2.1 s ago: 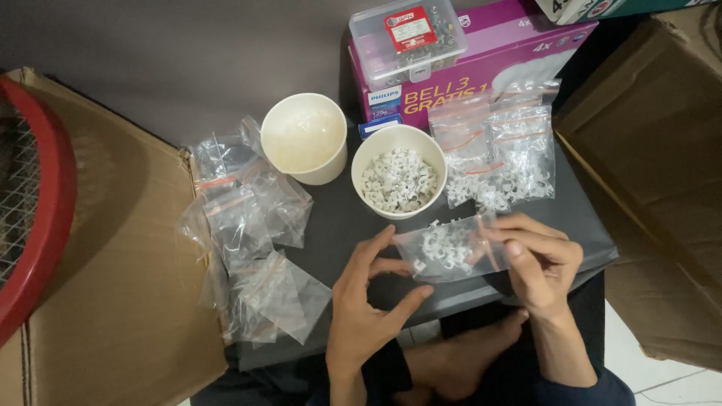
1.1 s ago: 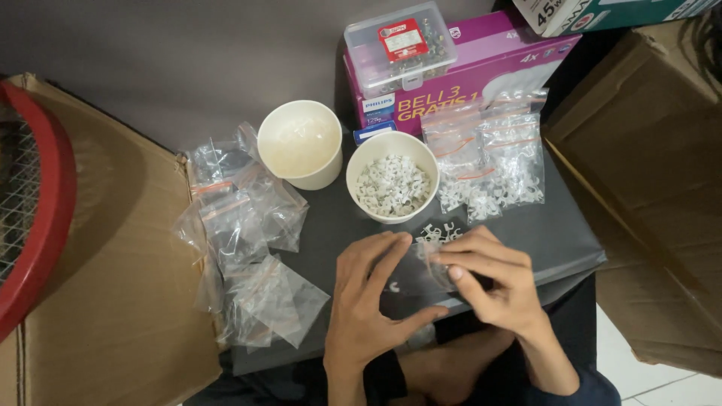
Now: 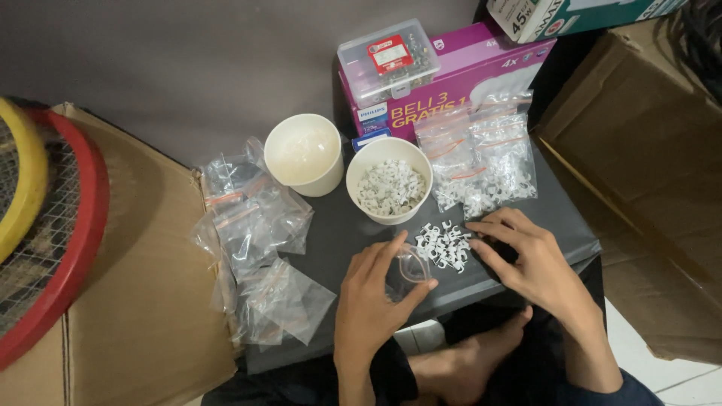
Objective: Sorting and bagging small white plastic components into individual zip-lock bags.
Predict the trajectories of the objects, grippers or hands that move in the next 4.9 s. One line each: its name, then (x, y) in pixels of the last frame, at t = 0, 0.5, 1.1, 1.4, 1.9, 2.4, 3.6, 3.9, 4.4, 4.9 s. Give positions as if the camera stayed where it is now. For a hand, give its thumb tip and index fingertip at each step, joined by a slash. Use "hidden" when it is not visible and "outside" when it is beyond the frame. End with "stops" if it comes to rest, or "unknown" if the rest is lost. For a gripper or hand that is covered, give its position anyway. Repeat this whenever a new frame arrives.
small white plastic clip: hidden hidden hidden hidden hidden hidden (441, 263) (424, 277) hidden hidden
small white plastic clip: hidden hidden hidden hidden hidden hidden hidden hidden (462, 241) (445, 249)
right hand: (473, 247)/(465, 227) (473, 245)/(462, 232) (455, 276)/(442, 265) (445, 285)/(441, 272) (461, 241)/(448, 230) (436, 261)/(432, 235) (445, 268)/(443, 263) (429, 286)/(427, 276) (456, 246)/(460, 236) (444, 254)/(444, 239)

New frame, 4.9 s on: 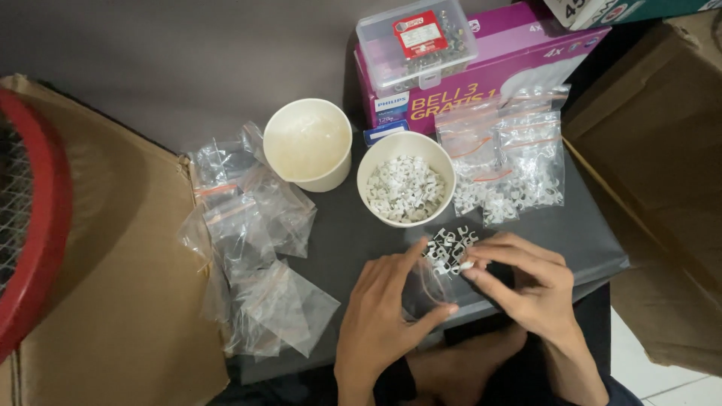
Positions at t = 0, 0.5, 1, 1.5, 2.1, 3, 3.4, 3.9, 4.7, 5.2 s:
small white plastic clip: hidden hidden hidden (450, 239) (464, 272) (446, 283) hidden hidden hidden hidden
left hand: (456, 306)/(427, 239) (459, 308)/(432, 249) (458, 306)/(431, 248) (455, 306)/(429, 245) (451, 304)/(430, 255) (450, 299)/(433, 248) stops
right hand: (464, 270)/(465, 254) (507, 247)/(465, 239) (445, 247)/(435, 224) (452, 245)/(453, 243) (472, 270)/(469, 270) (450, 288)/(448, 282) (490, 249)/(468, 246) (458, 272)/(451, 260) (481, 259)/(470, 250) (472, 259)/(460, 253)

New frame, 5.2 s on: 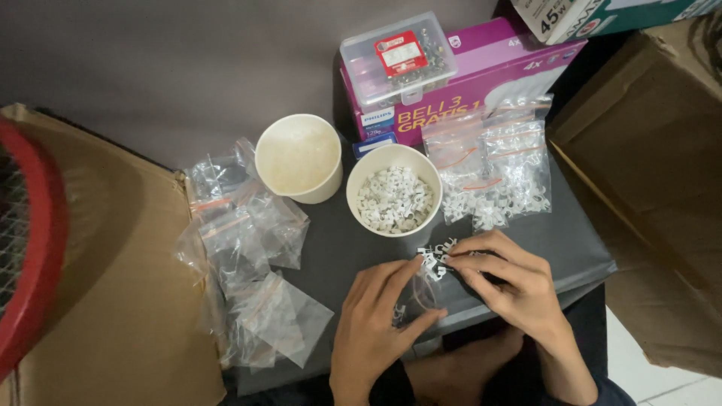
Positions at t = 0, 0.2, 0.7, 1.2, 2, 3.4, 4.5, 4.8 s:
right hand: (460, 268)/(449, 262) (460, 269)/(448, 262) (459, 271)/(448, 265) (464, 259)/(448, 254) (451, 268)/(443, 256) (441, 268)/(416, 250) (455, 272)/(456, 262) (450, 290)/(454, 283)

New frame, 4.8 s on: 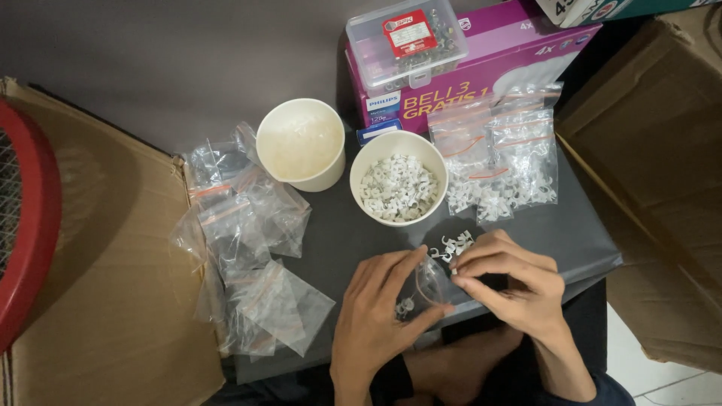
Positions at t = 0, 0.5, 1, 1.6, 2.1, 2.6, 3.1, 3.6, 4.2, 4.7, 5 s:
small clear zip-lock bag: (425, 289) (422, 288) (417, 281) (419, 280) (420, 283) (416, 282) (419, 289) (421, 292) (388, 279) (398, 281) (384, 272)
small white plastic clip: hidden hidden hidden (461, 247) (448, 256) (433, 267) (429, 267) hidden hidden hidden hidden
left hand: (449, 305)/(426, 247) (449, 305)/(423, 249) (444, 299)/(416, 241) (444, 298)/(418, 241) (447, 306)/(422, 245) (443, 300)/(415, 243) (445, 304)/(422, 253) (448, 307)/(425, 257) (411, 290)/(385, 235) (425, 292)/(400, 249) (406, 275)/(378, 231)
right hand: (453, 280)/(457, 273) (481, 244)/(446, 244) (435, 266)/(428, 257) (464, 248)/(462, 241) (456, 258)/(448, 253) (441, 271)/(441, 265) (438, 273)/(448, 241) (438, 281)/(440, 259) (500, 231)/(469, 226) (424, 271)/(424, 260) (425, 272)/(424, 260)

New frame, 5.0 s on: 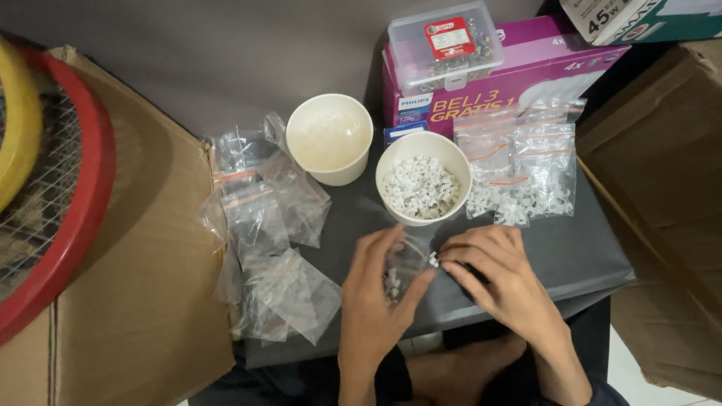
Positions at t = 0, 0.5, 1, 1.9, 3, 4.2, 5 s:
small clear zip-lock bag: (406, 266) (429, 268) (434, 291) (449, 263) (441, 272) (429, 269) (415, 270)
small white plastic clip: hidden (459, 253) (453, 281) (478, 259) hidden hidden hidden
left hand: (429, 270)/(403, 226) (451, 288)/(426, 230) (456, 306)/(448, 258) (438, 282)/(416, 226) (463, 300)/(447, 243) (451, 278)/(426, 240) (436, 269)/(412, 236)
right hand: (444, 271)/(444, 259) (463, 261)/(461, 251) (461, 288)/(459, 286) (482, 268)/(485, 264) (471, 281)/(456, 274) (484, 271)/(488, 246) (504, 260)/(489, 260)

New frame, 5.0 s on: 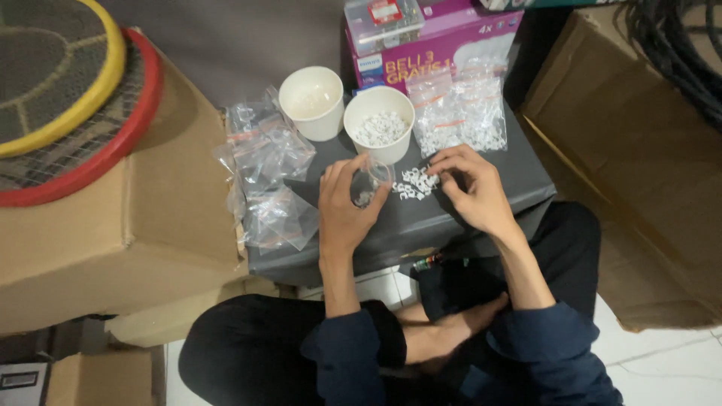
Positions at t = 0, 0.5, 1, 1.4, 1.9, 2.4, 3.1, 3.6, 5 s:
small clear zip-lock bag: (372, 184) (372, 183) (371, 168) (374, 170) (380, 182) (383, 184) (377, 177) (370, 161) (385, 170)
left hand: (389, 184)/(367, 155) (388, 183)/(365, 155) (388, 171)/(357, 144) (385, 175)/(365, 149) (396, 187)/(377, 157) (397, 186)/(382, 155) (387, 181)/(371, 151) (385, 164)/(365, 139) (404, 179)/(385, 146)
right hand: (443, 177)/(428, 174) (405, 201)/(405, 176) (396, 186)/(399, 172) (407, 162)/(405, 156) (404, 169)/(406, 163) (400, 169)/(401, 164) (410, 175)/(410, 151) (412, 169)/(418, 147) (423, 160)/(413, 149)

